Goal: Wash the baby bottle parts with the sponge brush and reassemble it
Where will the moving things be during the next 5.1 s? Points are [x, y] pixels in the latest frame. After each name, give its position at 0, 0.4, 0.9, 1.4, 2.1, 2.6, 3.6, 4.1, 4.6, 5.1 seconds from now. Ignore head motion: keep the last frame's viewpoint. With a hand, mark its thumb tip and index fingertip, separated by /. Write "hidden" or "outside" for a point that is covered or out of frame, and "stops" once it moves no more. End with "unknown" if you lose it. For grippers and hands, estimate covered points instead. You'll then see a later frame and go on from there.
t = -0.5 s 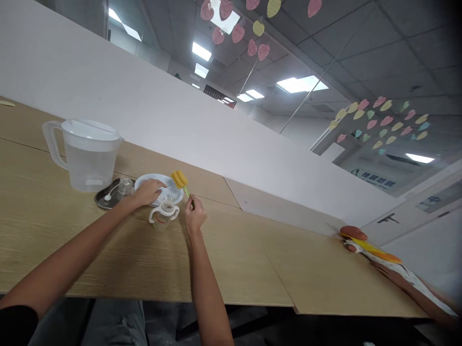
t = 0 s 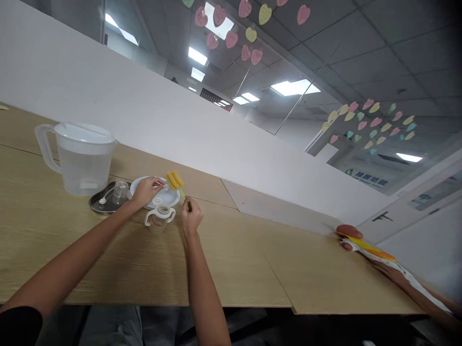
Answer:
yellow sponge brush: [178, 185] [172, 188] [174, 185] [183, 184] [184, 184] [169, 189] [179, 185] stops
clear silicone nipple: [163, 184] [157, 180] [149, 178] [135, 188] [117, 201] [117, 201] hidden hidden hidden hidden
white screw collar ring: hidden hidden hidden hidden hidden [157, 178] [122, 188] [120, 198] stops
left hand: [163, 186]/[164, 185] [157, 180]/[153, 178] [148, 172]/[147, 180] [120, 198]/[123, 193] [159, 201]/[158, 199] [160, 182]/[154, 174] [126, 192]/[123, 181] [126, 199]/[119, 186] [122, 201]/[119, 189] [137, 195]/[135, 184]

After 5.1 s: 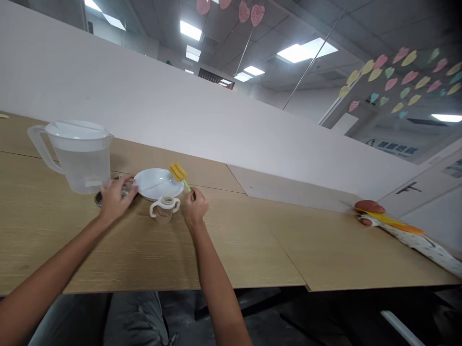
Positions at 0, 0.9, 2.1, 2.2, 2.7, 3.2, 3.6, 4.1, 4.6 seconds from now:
yellow sponge brush: [181, 177] [180, 174] [162, 152] [163, 156] [165, 157] [162, 158] [162, 157] [161, 156] [203, 162]
baby bottle with white handles: [164, 209] [165, 208] [143, 149] [149, 152] [158, 153] [160, 155] [159, 159] [153, 156] [152, 168]
left hand: [139, 189]/[137, 179] [170, 216]/[168, 200] [141, 153]/[149, 142] [144, 153]/[154, 144] [151, 157]/[161, 146] [148, 157]/[165, 148] [155, 159]/[164, 152] [150, 160]/[160, 149] [148, 162]/[158, 163]
right hand: [193, 192]/[190, 188] [193, 191]/[189, 186] [177, 166]/[176, 164] [176, 166]/[176, 163] [169, 162]/[168, 161] [172, 163]/[174, 174] [171, 164]/[175, 168] [172, 168]/[176, 178] [214, 176]/[214, 184]

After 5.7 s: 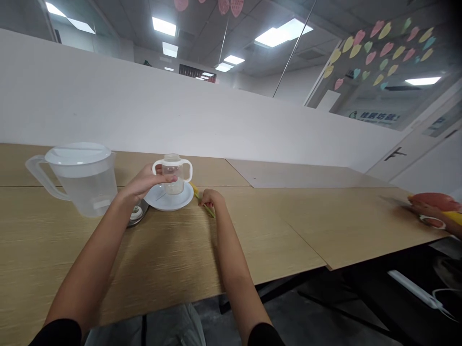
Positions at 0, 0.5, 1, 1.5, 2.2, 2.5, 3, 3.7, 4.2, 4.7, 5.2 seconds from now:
baby bottle with white handles: [172, 174] [179, 196] [181, 211] [180, 219] stops
bottle straw with round disc and weight: hidden hidden [121, 209] [121, 209] [121, 209] [120, 211] [118, 214] [123, 213] [145, 172] [169, 164] [170, 164]
thin wire straw brush: [169, 191] [169, 191] [169, 191] [169, 191] [169, 191] [169, 191] [166, 194] [172, 191] [193, 155] [203, 146] [190, 150]
left hand: [178, 177]/[177, 165] [180, 206]/[179, 192] [180, 219]/[184, 201] [177, 229]/[181, 210] [182, 232]/[182, 206] [158, 188]/[150, 188] [128, 207]/[127, 206] [134, 201]/[133, 201] [141, 177]/[141, 175] [173, 168]/[167, 165] [176, 166]/[174, 164]
right hand: [201, 207]/[204, 206] [199, 208]/[203, 207] [199, 209]/[203, 207] [198, 208]/[203, 207] [196, 204]/[202, 203] [186, 179]/[186, 180] [172, 190]/[173, 194] [172, 182]/[171, 182] [190, 158]/[193, 152] [191, 151]/[188, 148] [180, 156]/[177, 156]

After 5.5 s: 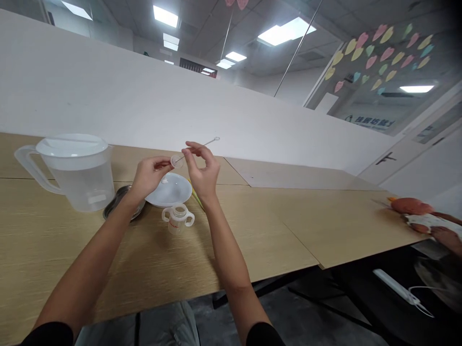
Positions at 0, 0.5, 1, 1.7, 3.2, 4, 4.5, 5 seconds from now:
bottle straw with round disc and weight: [174, 161] [177, 165] [176, 160] [178, 161] [168, 192] [170, 186] [176, 167] [182, 169]
thin wire straw brush: [198, 148] [194, 161] [182, 158] [194, 154] [188, 180] [179, 185] hidden hidden
left hand: [179, 164]/[177, 163] [182, 166]/[181, 165] [181, 163]/[180, 163] [176, 165]/[177, 164] [164, 188]/[165, 190] [174, 181]/[173, 183] [175, 166]/[174, 165] [182, 168]/[179, 167]
right hand: [186, 150]/[182, 147] [210, 151]/[194, 148] [184, 150]/[180, 147] [209, 141]/[209, 155] [195, 168]/[193, 172] [186, 173]/[192, 177] unknown

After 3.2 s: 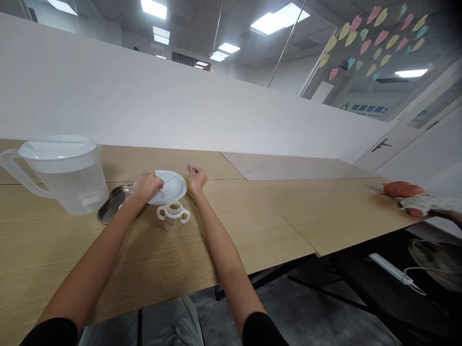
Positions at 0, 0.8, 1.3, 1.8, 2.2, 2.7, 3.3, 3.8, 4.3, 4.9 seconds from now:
white screw collar ring: [127, 209] [127, 209] [127, 209] [127, 209] [127, 209] [127, 209] [127, 209] [124, 210] [164, 184] [158, 180]
bottle straw with round disc and weight: [162, 190] [163, 185] [165, 165] [170, 166] [176, 171] [182, 175] [172, 215] stops
thin wire straw brush: [182, 178] [173, 183] hidden hidden hidden hidden [157, 191] [157, 191] hidden hidden
left hand: [158, 186]/[160, 189] [167, 179]/[167, 181] [166, 164]/[166, 163] [172, 165]/[170, 164] [177, 170]/[179, 171] [185, 182]/[182, 185] [140, 192]/[137, 194] [124, 207]/[125, 204] [157, 183]/[162, 183] [152, 172]/[161, 172]
right hand: [189, 165]/[187, 169] [180, 171]/[187, 174] unknown

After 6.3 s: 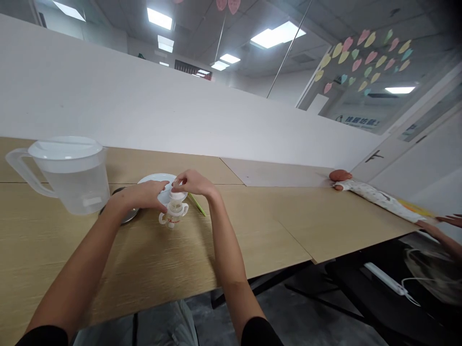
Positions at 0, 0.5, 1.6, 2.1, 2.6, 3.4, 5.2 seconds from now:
clear dome bottle cap: hidden hidden hidden hidden hidden [130, 196] [176, 195]
clear silicone nipple: [178, 188] [177, 197] hidden [176, 196] stops
white screw collar ring: [178, 195] [177, 204] [178, 206] [178, 207] [177, 211] [177, 205] [177, 205]
left hand: [169, 212]/[172, 192] [173, 219]/[182, 193] [172, 218]/[177, 203] [173, 219]/[178, 201] unknown
right hand: [173, 190]/[175, 190] [176, 201]/[176, 200] [172, 195]/[179, 188] [175, 200]/[177, 192] [171, 205]/[171, 193] [177, 194]/[184, 185] [182, 208]/[176, 195]

